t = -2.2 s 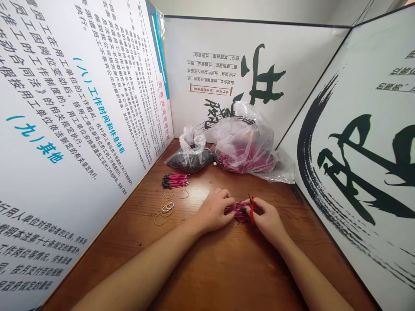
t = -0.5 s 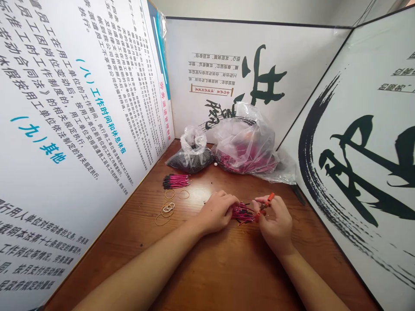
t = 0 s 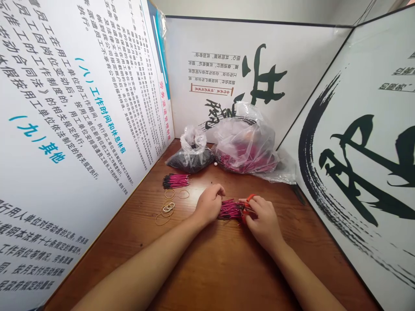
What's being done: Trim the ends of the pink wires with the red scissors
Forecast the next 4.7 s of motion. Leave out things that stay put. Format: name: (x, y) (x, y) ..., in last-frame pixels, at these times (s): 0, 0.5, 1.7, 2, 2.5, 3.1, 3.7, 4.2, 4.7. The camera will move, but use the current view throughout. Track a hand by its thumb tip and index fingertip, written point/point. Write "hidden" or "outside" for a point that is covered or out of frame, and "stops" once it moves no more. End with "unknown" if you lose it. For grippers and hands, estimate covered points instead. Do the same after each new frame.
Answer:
red scissors: (246, 207) (254, 203) (248, 208) (250, 207) (249, 207) (255, 206) (250, 207) stops
bunch of pink wires with black ends: (230, 210) (238, 211) (236, 211) (236, 212) (238, 213) (238, 214) stops
left hand: (216, 196)/(223, 197) (230, 205)/(230, 206) (230, 205)/(232, 206) (228, 205)/(232, 207) (233, 208)/(235, 207) (231, 204)/(234, 206) (232, 209)/(231, 206) (229, 201)/(235, 200) (232, 201)/(240, 201)

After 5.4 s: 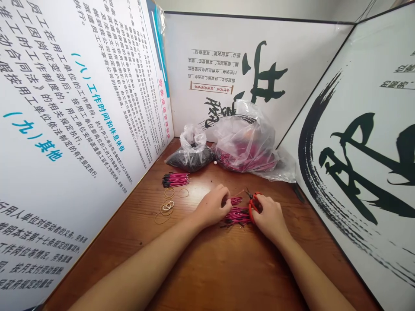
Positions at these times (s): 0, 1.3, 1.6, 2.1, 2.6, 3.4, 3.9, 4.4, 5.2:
red scissors: (253, 204) (254, 204) (255, 204) (266, 205) (257, 205) (247, 207) (248, 207) (255, 203) (253, 205)
left hand: (228, 200)/(228, 203) (220, 204)/(230, 204) (226, 205)/(233, 206) (231, 208)/(234, 202) (228, 207)/(233, 210) (217, 207)/(228, 206) (221, 198)/(229, 197) (222, 205)/(229, 207) (230, 212)/(234, 214)
right hand: (247, 203)/(251, 200) (247, 205)/(250, 202) (246, 204)/(249, 202) (250, 201)/(250, 195) (245, 204)/(246, 199) (239, 208)/(243, 206) (239, 208)/(242, 205) (247, 202)/(250, 202) (245, 204)/(246, 204)

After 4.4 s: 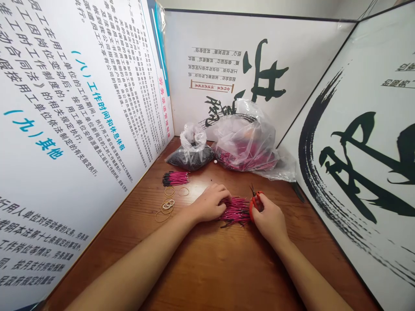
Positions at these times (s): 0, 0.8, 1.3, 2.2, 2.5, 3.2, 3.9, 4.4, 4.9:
red scissors: (255, 201) (253, 204) (253, 203) (256, 202) (256, 202) (255, 204) (254, 207) (256, 210) (261, 207)
left hand: (222, 203)/(229, 205) (230, 211)/(234, 213) (231, 207)/(233, 209) (233, 209)/(231, 209) (234, 209)/(231, 209) (236, 211)/(233, 211) (234, 210)/(233, 211) (239, 207)/(239, 207) (228, 195)/(230, 195)

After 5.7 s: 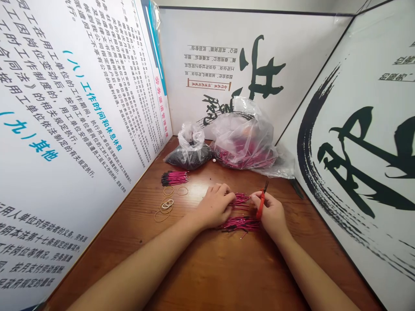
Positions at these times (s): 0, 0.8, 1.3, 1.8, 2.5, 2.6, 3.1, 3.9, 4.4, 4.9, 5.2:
red scissors: (263, 199) (260, 200) (252, 208) (247, 210) (245, 213) (244, 213) (251, 210) (262, 206) (258, 209) (253, 207) (253, 206)
left hand: (232, 208)/(234, 205) (240, 219)/(239, 217) (237, 214)/(235, 214) (236, 210)/(234, 212) (236, 213)/(233, 213) (236, 213)/(235, 213) (238, 208)/(234, 210) (240, 208)/(237, 206) (243, 212)/(245, 203) (235, 195)/(233, 197) (231, 197)/(231, 199)
right hand: (250, 195)/(250, 196) (248, 196)/(248, 198) (243, 204)/(246, 205) (242, 205)/(243, 204) unknown

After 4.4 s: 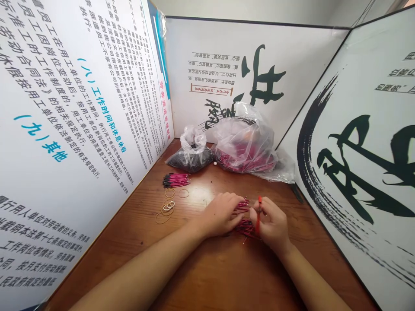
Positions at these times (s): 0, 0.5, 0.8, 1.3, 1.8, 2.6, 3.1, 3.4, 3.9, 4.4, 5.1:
red scissors: (259, 213) (253, 210) (253, 209) (261, 202) (258, 204) (263, 204) (259, 205) (260, 204) (256, 209) stops
left hand: (243, 215)/(245, 207) (236, 198)/(234, 200) (232, 200)/(231, 202) (222, 210)/(232, 206) (226, 210)/(228, 211) (234, 215)/(236, 215) (237, 216)/(234, 214) (237, 215)/(234, 213) (238, 215)/(236, 216) (236, 220)/(235, 219) (234, 204)/(234, 203)

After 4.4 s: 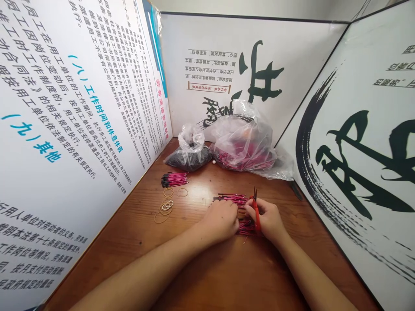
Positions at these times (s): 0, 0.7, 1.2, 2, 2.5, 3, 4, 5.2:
red scissors: (255, 207) (257, 207) (254, 206) (256, 202) (258, 201) (257, 201) (270, 200) hidden
left hand: (236, 218)/(234, 217) (233, 202)/(232, 202) (228, 200)/(227, 201) (232, 208)/(231, 208) (245, 228)/(240, 223) (239, 219)/(238, 219) (226, 199)/(229, 201) (236, 210)/(238, 208)
right hand: (243, 205)/(244, 207) (244, 204)/(244, 204) (243, 202)/(243, 201) (246, 200)/(248, 200) (247, 200)/(247, 200) (246, 200)/(247, 201) (257, 194)/(256, 193) unknown

